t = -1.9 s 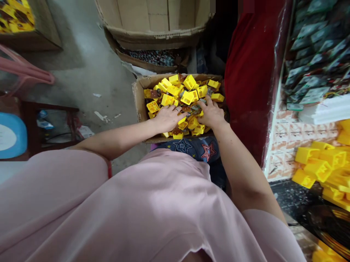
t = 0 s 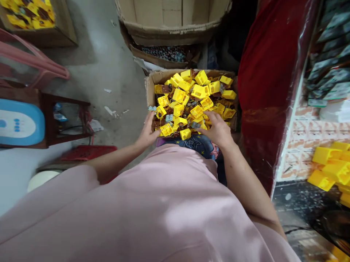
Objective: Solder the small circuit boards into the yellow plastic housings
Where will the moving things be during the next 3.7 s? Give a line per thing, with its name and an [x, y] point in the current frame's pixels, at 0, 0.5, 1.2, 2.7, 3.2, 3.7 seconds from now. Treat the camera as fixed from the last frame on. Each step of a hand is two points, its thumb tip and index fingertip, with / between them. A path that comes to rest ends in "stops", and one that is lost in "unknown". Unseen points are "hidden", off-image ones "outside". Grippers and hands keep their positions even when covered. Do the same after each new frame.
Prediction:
pile of yellow plastic housings with circuit boards: [191, 104] [194, 102] [193, 104] [196, 98] [194, 103] [188, 101]
left hand: [158, 130]/[154, 110] [172, 129]/[177, 118] [190, 120]/[199, 106] [141, 76]/[149, 62] [171, 88]/[169, 74] [204, 117]/[213, 109]
right hand: [196, 129]/[200, 112] [180, 126]/[180, 106] [214, 99]/[216, 78] [163, 96]/[170, 76] [196, 101]/[204, 94] [218, 108]/[224, 103]

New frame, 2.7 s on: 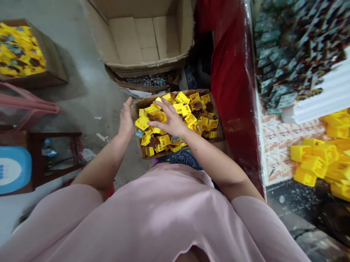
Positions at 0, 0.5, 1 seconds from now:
left hand: [126, 109]/[133, 94] [156, 112]/[152, 101] [191, 133]/[198, 123]
right hand: [147, 123]/[151, 105] [181, 119]/[187, 111] [203, 121]/[208, 116]

